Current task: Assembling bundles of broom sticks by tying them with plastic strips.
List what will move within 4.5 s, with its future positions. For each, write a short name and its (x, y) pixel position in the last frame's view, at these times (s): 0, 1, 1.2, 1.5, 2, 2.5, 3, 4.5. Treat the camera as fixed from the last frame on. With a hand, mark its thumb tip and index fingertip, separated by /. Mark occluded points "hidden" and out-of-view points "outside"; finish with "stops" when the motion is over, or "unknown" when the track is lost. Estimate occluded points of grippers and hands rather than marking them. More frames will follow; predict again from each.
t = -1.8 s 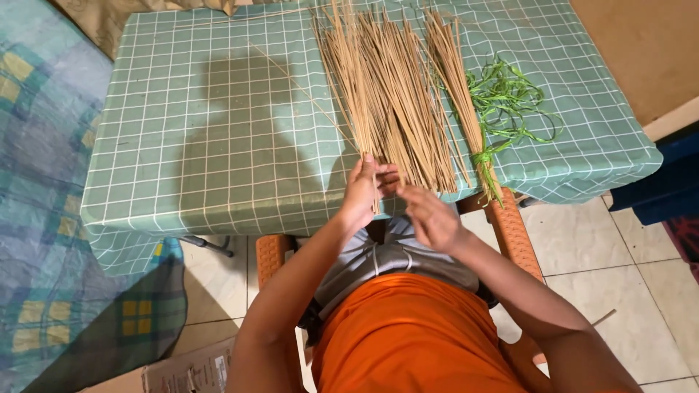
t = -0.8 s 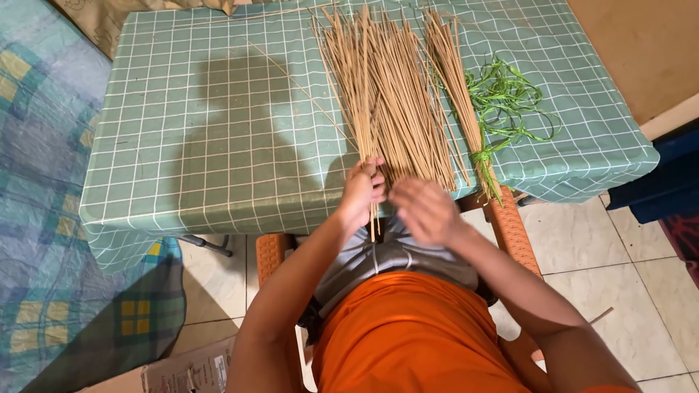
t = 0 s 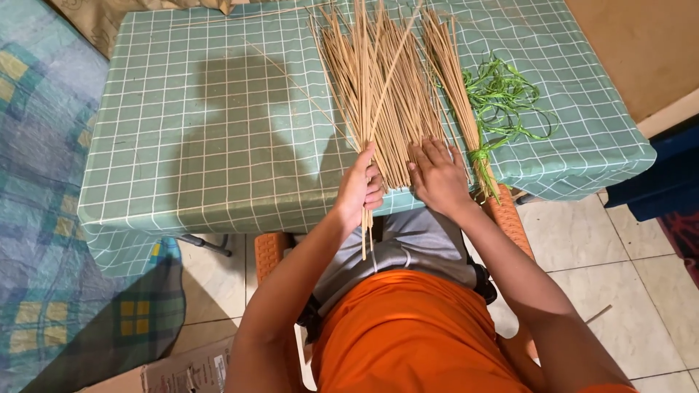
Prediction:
untied bunch of broom sticks: (365, 115) (351, 105) (351, 107) (347, 108) (336, 103) (339, 105) (336, 103) (336, 111)
left hand: (370, 144)/(367, 175) (357, 147)/(369, 175) (354, 151)/(372, 176) (346, 145)/(362, 170) (337, 143)/(355, 167) (344, 145)/(363, 162) (342, 146)/(363, 161) (343, 144)/(358, 151)
right hand: (407, 165)/(412, 147) (377, 228)/(383, 216) (381, 223)/(388, 212) (408, 191)/(415, 183) (440, 169)/(437, 170) (382, 225)/(384, 226) (414, 190)/(419, 169) (377, 232)/(380, 228)

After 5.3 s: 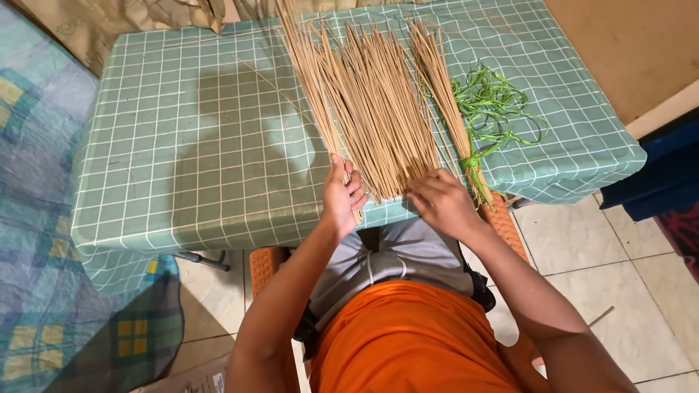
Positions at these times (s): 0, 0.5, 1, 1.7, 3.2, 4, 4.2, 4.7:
untied bunch of broom sticks: (321, 111) (337, 121) (340, 115) (375, 115) (337, 106) (339, 116) (333, 123) (334, 112)
left hand: (330, 156)/(348, 171) (345, 160)/(362, 171) (341, 161)/(371, 172) (374, 169)/(385, 191) (338, 151)/(348, 173) (352, 154)/(365, 170) (342, 157)/(357, 169) (341, 158)/(358, 175)
right hand: (410, 196)/(407, 187) (405, 210)/(408, 212) (379, 230)/(380, 230) (406, 146)/(407, 127) (397, 205)/(393, 187) (395, 221)/(396, 228) (374, 239)/(376, 243) (394, 211)/(394, 182)

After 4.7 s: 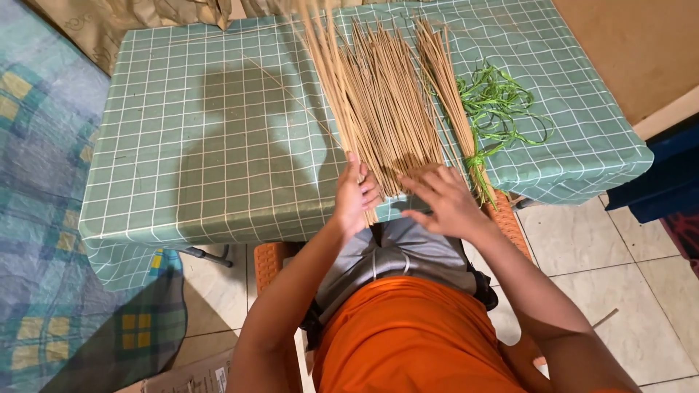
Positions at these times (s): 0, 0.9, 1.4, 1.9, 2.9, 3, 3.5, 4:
untied bunch of broom sticks: (341, 109) (342, 115) (350, 119) (326, 112) (340, 120) (344, 117) (340, 117) (333, 119)
right hand: (399, 209)/(400, 180) (404, 221)/(405, 229) (384, 229)/(391, 215) (415, 199)/(414, 194) (385, 232)/(389, 237) (378, 235)/(380, 236) (401, 206)/(393, 190) (421, 199)/(420, 195)

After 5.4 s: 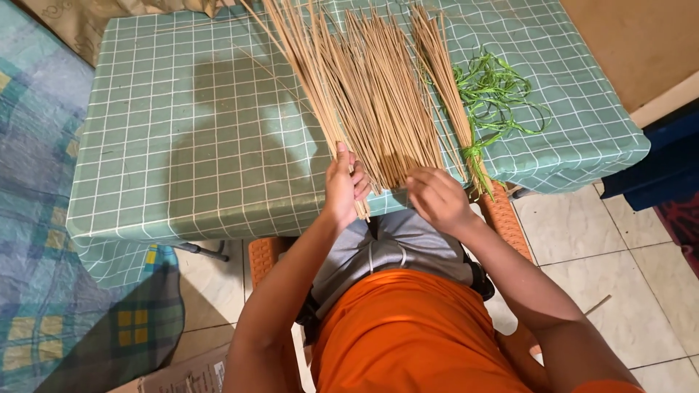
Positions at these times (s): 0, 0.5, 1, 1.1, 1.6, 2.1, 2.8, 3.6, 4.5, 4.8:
untied bunch of broom sticks: (324, 107) (322, 112) (343, 109) (336, 109) (319, 99) (323, 108) (323, 113) (317, 114) (328, 120) (312, 112)
single broom stick: hidden hidden hidden hidden hidden (383, 90) (353, 111) (346, 118) hidden hidden
left hand: (336, 146)/(352, 162) (333, 147)/(354, 158) (350, 151)/(368, 169) (343, 148)/(363, 166) (333, 145)/(352, 163) (337, 148)/(357, 164) (375, 151)/(356, 161) (374, 154)/(353, 158) (369, 153)/(357, 181) (366, 143)/(354, 175)
right hand: (408, 190)/(406, 183) (378, 228)/(380, 233) (390, 219)/(385, 206) (402, 197)/(402, 184) (423, 184)/(421, 175) (411, 195)/(416, 194) (393, 223)/(398, 232) (392, 225)/(399, 234) (378, 218)/(388, 217) (402, 216)/(396, 199)

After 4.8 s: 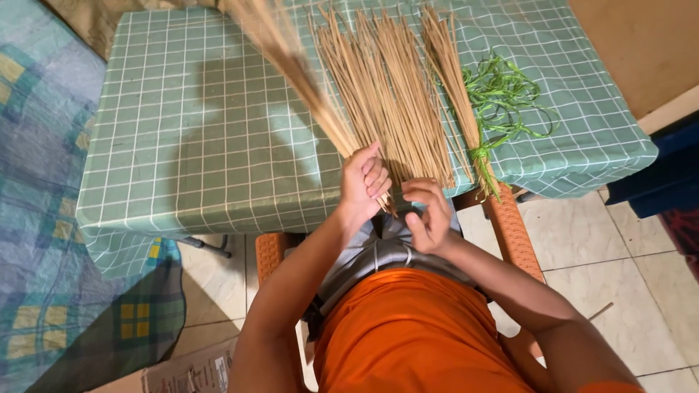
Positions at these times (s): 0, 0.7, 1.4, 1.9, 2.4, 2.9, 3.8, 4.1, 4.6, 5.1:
untied bunch of broom sticks: (322, 109) (328, 99) (344, 137) (352, 89) (367, 57) (385, 54) (350, 52) (357, 63) (373, 52) (373, 50)
left hand: (374, 142)/(362, 172) (379, 193)/(371, 209) (384, 232)/(366, 250) (350, 159)/(368, 191) (353, 114)/(380, 145) (391, 105)/(402, 134) (382, 74)/(401, 103) (410, 88)/(407, 110) (364, 99)/(386, 134) (367, 103)/(387, 135)
right hand: (409, 214)/(403, 197) (426, 228)/(426, 226) (445, 238)/(443, 245) (447, 192)/(449, 192) (418, 185)/(417, 185) (408, 180)/(405, 180) (413, 153)/(413, 142) (435, 123)/(419, 118) (427, 134)/(437, 120) (444, 133)/(448, 104)

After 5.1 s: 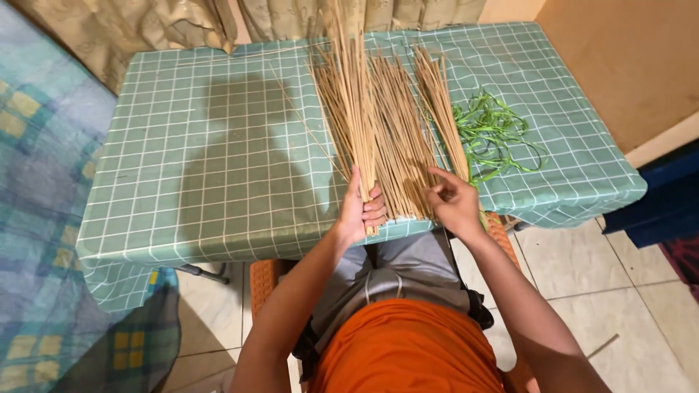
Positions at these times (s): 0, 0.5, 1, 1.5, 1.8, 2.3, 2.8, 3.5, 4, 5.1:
untied bunch of broom sticks: (356, 120) (358, 128) (358, 128) (364, 132) (356, 130) (356, 131) (352, 135) (350, 137) (372, 129) (362, 131)
left hand: (351, 166)/(371, 197) (373, 168)/(385, 188) (385, 174)/(386, 195) (348, 167)/(375, 195) (346, 164)/(370, 190) (345, 164)/(370, 191) (363, 167)/(380, 180) (379, 174)/(377, 184) (356, 164)/(378, 198) (354, 167)/(378, 193)
right hand: (425, 195)/(428, 169) (401, 212)/(400, 201) (372, 240)/(383, 233) (372, 237)/(386, 222) (378, 227)/(390, 219) (425, 196)/(433, 197) (401, 235)/(402, 232) (372, 246)/(373, 236) (371, 234)/(374, 218) (418, 202)/(419, 207)

